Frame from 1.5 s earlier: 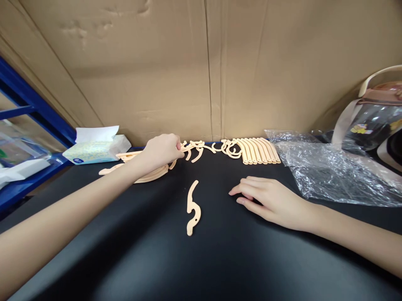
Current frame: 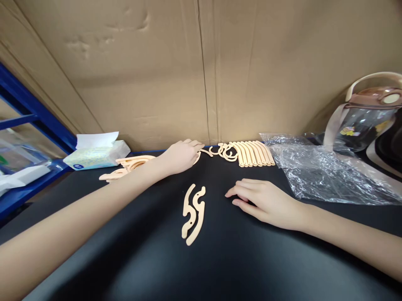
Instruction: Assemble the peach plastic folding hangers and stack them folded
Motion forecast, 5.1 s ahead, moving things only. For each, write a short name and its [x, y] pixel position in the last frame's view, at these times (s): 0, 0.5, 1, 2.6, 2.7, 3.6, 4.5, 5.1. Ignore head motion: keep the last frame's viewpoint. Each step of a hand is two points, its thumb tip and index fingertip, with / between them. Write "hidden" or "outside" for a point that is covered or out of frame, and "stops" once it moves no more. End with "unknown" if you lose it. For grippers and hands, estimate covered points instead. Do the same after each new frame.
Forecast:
peach hanger hook: [224, 151] [224, 151] [224, 151] [224, 151] [224, 151] [228, 157] [217, 225] [209, 227]
bunch of peach notched hanger pieces: [195, 154] [193, 157] [189, 155] [191, 154] [191, 154] [186, 155] stops
left hand: [198, 156]/[202, 151] [198, 160]/[198, 153] [187, 160]/[182, 154] [188, 149]/[185, 141] unknown

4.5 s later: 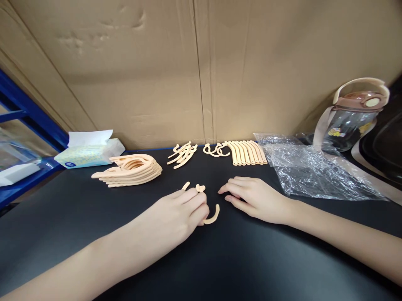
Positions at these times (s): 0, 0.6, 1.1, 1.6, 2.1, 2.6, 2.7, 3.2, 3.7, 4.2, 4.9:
peach notched hanger end piece: [183, 206] [183, 206] [183, 206] [183, 206] [183, 206] [183, 206] [183, 206] [183, 206] [175, 242] [177, 252] [177, 252]
peach notched hanger end piece: [200, 189] [200, 189] [200, 189] [200, 189] [200, 189] [200, 189] [193, 214] [195, 236] [198, 240] stops
peach hanger hook: [209, 220] [201, 222] stops
peach curved hanger arm: [233, 152] [233, 152] [233, 152] [233, 152] [228, 162] [230, 171] [229, 175] [212, 189] [214, 189] [212, 191] [209, 194]
peach curved hanger arm: [237, 152] [237, 152] [237, 152] [237, 152] [233, 161] [234, 169] [233, 172] [214, 184] [214, 184] [212, 186] [209, 189]
left hand: [197, 214]/[198, 222] [225, 163]/[225, 154] [219, 162]/[216, 155] [202, 224]/[216, 204] [190, 232]/[208, 209] [188, 242]/[204, 206] [187, 243]/[204, 207] [185, 252]/[205, 212] [182, 218]/[192, 213] [185, 204]/[195, 200] [196, 206]/[205, 196]
right hand: [226, 197]/[220, 197] [227, 197]/[221, 197] [228, 191]/[224, 189] [229, 177]/[234, 164] [228, 180]/[230, 172] [228, 186]/[231, 179] [227, 190]/[230, 184] [227, 201]/[217, 200] [228, 194]/[216, 192] [226, 196]/[214, 195] [223, 203]/[212, 201]

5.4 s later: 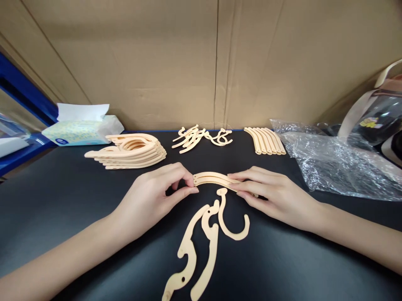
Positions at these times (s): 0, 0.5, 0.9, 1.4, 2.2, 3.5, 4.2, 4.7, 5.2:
peach curved hanger arm: [223, 183] [222, 184] [229, 189] [239, 198] [229, 185] [222, 181] [222, 180] [220, 181] [224, 181]
left hand: [195, 187]/[192, 190] [197, 187]/[203, 180] [197, 185]/[203, 185] [199, 195]/[208, 191] [184, 173]/[194, 179] [197, 180]/[195, 175] [198, 182]/[198, 175] [199, 177]/[202, 174] [201, 187]/[203, 177]
right hand: [242, 192]/[227, 189] [245, 190]/[228, 188] [239, 194]/[235, 190] [244, 198]/[244, 203] [251, 191]/[252, 198] [246, 183]/[237, 180] [245, 183]/[238, 177] [247, 178]/[233, 176] [243, 185]/[231, 179]

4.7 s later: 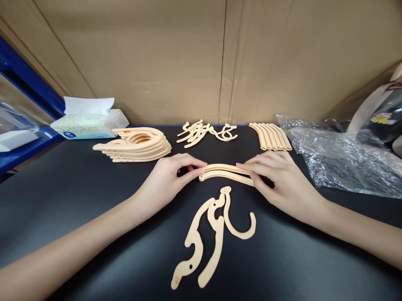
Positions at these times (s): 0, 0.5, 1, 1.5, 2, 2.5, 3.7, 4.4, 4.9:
peach hanger hook: [229, 226] [229, 226] [229, 226] [229, 224] [241, 227] [252, 160] [250, 154] [256, 146] [252, 151]
peach curved hanger arm: [226, 175] [230, 174] [229, 173] [228, 173] [228, 173] [228, 173] [227, 176] [231, 170] [203, 155]
left hand: [205, 170]/[208, 168] [207, 180]/[208, 171] [205, 180]/[207, 172] [196, 165]/[188, 174] [193, 163]/[167, 197] [193, 166]/[168, 189] [203, 181]/[194, 181] [198, 161]/[196, 166] [171, 133]/[178, 136]
right hand: [252, 172]/[238, 170] [248, 179]/[236, 173] [248, 179]/[238, 174] [247, 207]/[229, 207] [246, 205]/[234, 207] [258, 165]/[259, 172] [253, 164]/[247, 167] [259, 159]/[254, 161] [252, 170]/[245, 166]

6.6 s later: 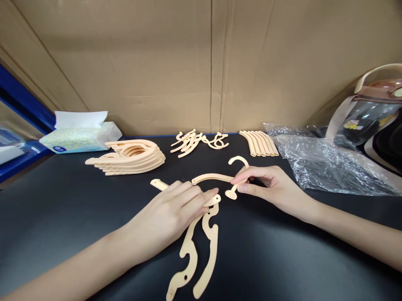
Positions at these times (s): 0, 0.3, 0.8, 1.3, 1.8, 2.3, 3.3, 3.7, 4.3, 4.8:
peach curved hanger arm: [185, 197] [190, 200] [194, 198] [195, 199] [194, 199] [189, 192] [194, 197] [194, 196] [189, 194] [195, 196]
left hand: [207, 208]/[220, 193] [210, 209]/[220, 197] [203, 205]/[225, 194] [202, 206]/[226, 197] [202, 208]/[222, 200] [204, 204]/[224, 198] [204, 206]/[222, 199] [203, 205]/[222, 195] [205, 200]/[217, 186] [206, 205]/[223, 193]
right hand: [235, 187]/[230, 187] [234, 192]/[230, 190] [235, 193]/[231, 191] [234, 197]/[231, 195] [233, 198]/[231, 197] [234, 188]/[233, 190] [231, 196]/[230, 200] [232, 190]/[231, 194] [234, 180]/[234, 185] [235, 187]/[234, 193]

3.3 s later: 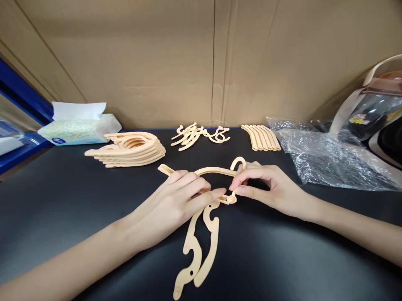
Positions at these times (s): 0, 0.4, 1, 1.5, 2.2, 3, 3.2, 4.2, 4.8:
peach hanger hook: [244, 163] [247, 160] [250, 152] [246, 157] [245, 159] [248, 158] [247, 158] [245, 164] [230, 150]
left hand: [204, 198]/[223, 192] [204, 198]/[223, 188] [206, 193]/[218, 179] [207, 197]/[224, 186] [206, 198]/[223, 189] [205, 195]/[222, 184] [207, 196]/[223, 186] [209, 203]/[226, 194] [201, 188]/[213, 176]
right hand: [232, 189]/[231, 192] [233, 183]/[231, 187] [236, 173]/[235, 178] [236, 179]/[235, 186] [234, 182]/[232, 186] [234, 178]/[232, 183] [234, 180]/[233, 185] [233, 190]/[231, 193] [240, 183]/[225, 173]

